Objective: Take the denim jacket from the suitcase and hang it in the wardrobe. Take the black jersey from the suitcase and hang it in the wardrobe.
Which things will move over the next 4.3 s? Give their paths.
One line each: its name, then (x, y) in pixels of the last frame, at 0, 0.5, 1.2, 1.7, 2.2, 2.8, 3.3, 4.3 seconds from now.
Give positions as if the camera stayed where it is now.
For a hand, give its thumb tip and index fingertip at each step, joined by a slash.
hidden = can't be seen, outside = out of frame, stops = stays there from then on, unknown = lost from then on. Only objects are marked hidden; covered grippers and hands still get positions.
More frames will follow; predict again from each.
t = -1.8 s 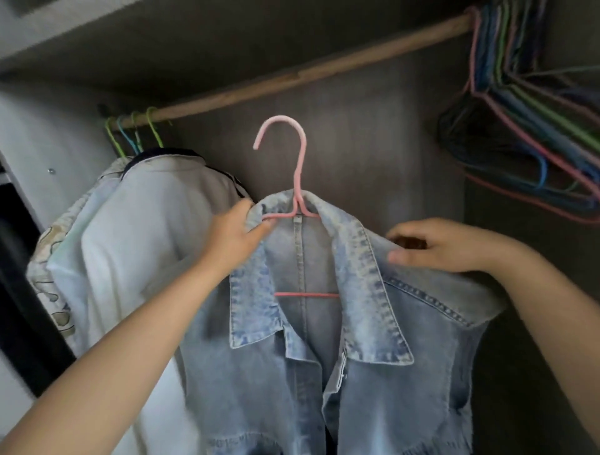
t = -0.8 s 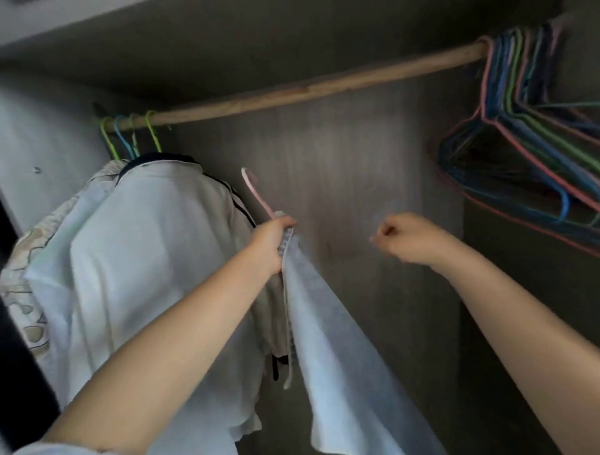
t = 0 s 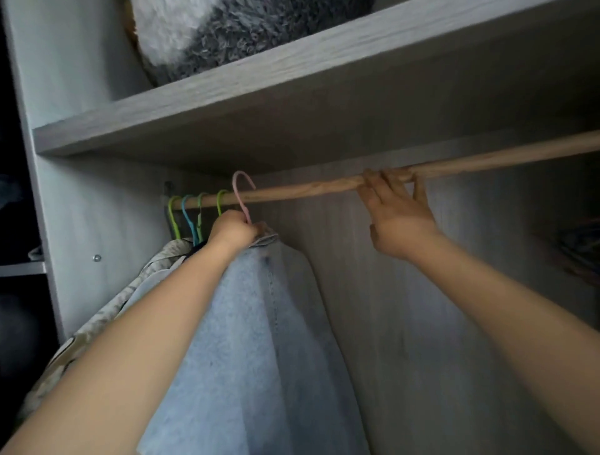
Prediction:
light blue denim jacket: (258, 356) (258, 362) outside stops
pale pink hanger: (247, 220) (252, 230) stops
left hand: (266, 223)/(257, 229) (267, 238)/(253, 241) outside unknown
right hand: (373, 224)/(359, 177) (363, 233)/(356, 177) outside unknown

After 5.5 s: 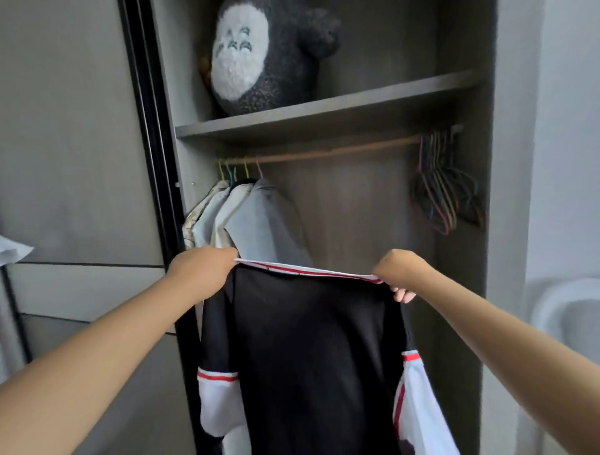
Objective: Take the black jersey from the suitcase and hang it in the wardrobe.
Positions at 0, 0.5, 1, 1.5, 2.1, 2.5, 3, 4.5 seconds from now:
black number 23 jersey: (314, 361) (309, 285) (269, 254) (286, 257) (289, 278) (252, 300) (221, 302) (232, 297)
coral pink hanger: (421, 174) (421, 174) (406, 173) (401, 171) (333, 246) (321, 229) (317, 227) (310, 224)
left hand: (232, 251)/(221, 264) (294, 200)/(286, 205) (276, 187)/(268, 195) (284, 192)/(275, 201) (277, 209)/(262, 216) (244, 224)/(234, 232) (228, 233)/(204, 238) (245, 219)/(229, 219)
right hand: (381, 274)/(384, 286) (403, 208)/(405, 201) (419, 193)/(423, 192) (412, 183)/(418, 180) (345, 259)/(345, 257) (325, 229)/(336, 242) (315, 207)/(317, 228) (307, 203)/(310, 226)

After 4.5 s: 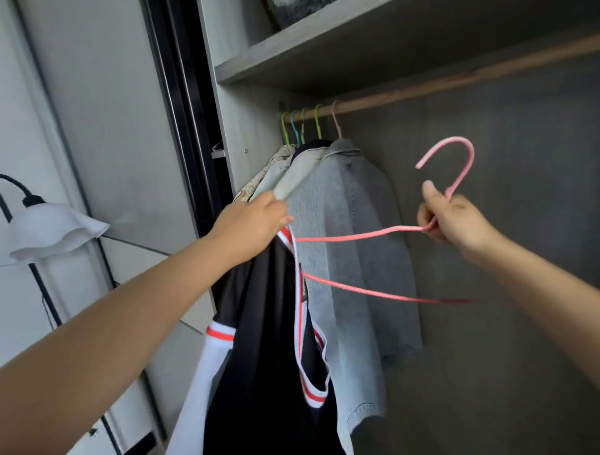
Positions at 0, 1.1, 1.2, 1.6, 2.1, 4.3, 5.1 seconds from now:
black number 23 jersey: (267, 356) (272, 327) (274, 329) (341, 340) (357, 333) (386, 260) (361, 241)
coral pink hanger: (431, 230) (320, 159) (307, 157) (292, 203) (339, 190) (360, 127) (355, 142)
left hand: (297, 213)/(275, 209) (288, 159)/(269, 167) (272, 158)/(256, 181) (262, 207)/(246, 235) (305, 197)/(285, 219) (361, 133)/(372, 140) (349, 153)/(346, 152)
right hand: (421, 181)/(425, 229) (350, 330)/(348, 323) (375, 311)/(381, 320) (475, 228)/(477, 243) (428, 193)/(426, 180) (485, 146)/(500, 150) (454, 111)/(450, 68)

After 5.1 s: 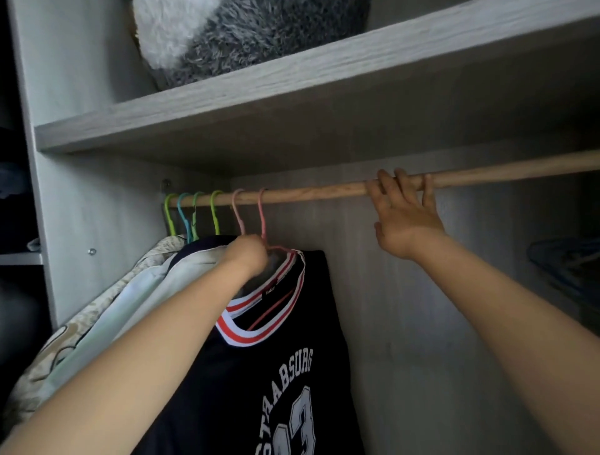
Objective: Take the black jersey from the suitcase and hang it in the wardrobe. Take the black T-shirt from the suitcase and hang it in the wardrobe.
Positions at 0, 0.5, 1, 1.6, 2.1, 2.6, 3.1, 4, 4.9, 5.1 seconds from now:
coral pink hanger: (264, 244) (254, 271) stops
left hand: (257, 254)/(253, 250) (151, 288)/(147, 273) unknown
right hand: (378, 217)/(370, 170) (322, 287)/(313, 252) outside unknown

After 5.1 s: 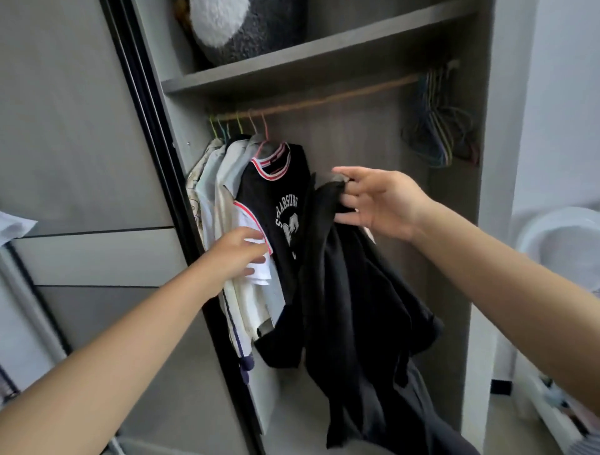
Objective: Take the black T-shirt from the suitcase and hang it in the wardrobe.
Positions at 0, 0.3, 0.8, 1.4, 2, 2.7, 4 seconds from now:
black T-shirt: (366, 319) (338, 263) (307, 247) (258, 326) (282, 346) (294, 333) (264, 326)
left hand: (267, 244)/(269, 239) (293, 282)/(278, 247) (236, 237)/(246, 231) (229, 193)/(237, 184) (137, 219)/(144, 209) (125, 258)/(137, 248) (237, 198)/(241, 183)
right hand: (341, 195)/(326, 172) (325, 184)/(301, 146) (316, 167)/(319, 126) (279, 299)/(272, 285) (312, 288)/(320, 293) (359, 205)/(350, 209) (302, 270)/(295, 273)

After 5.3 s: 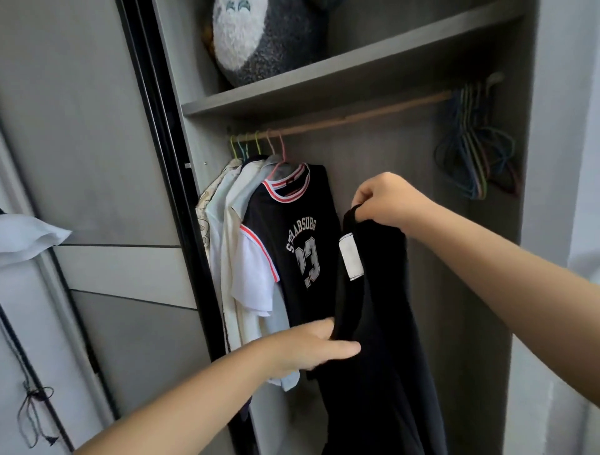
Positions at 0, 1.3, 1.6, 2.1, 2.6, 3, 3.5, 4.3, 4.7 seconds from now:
black T-shirt: (380, 338) (368, 256) (355, 269) (329, 261) (333, 265) (334, 261) (329, 258) (316, 263) (295, 279)
blue hanger: hidden (428, 138) (428, 138) (437, 137) (432, 136) (432, 136) (431, 138) (383, 155) (362, 202)
left hand: (363, 347)/(362, 338) (321, 198)/(311, 197) (346, 205)/(345, 199) (331, 217)/(339, 210) (328, 205)/(334, 204) (331, 208)/(335, 210) (330, 211)/(334, 215) (299, 205)/(307, 206) (282, 214)/(288, 214)
right hand: (353, 217)/(348, 214) (381, 210)/(395, 213) (427, 164)/(434, 157) (470, 152)/(475, 146) (458, 151)/(467, 143) (465, 148)/(468, 144) (454, 151)/(458, 146) (399, 197)/(397, 200) (357, 192)/(353, 208)

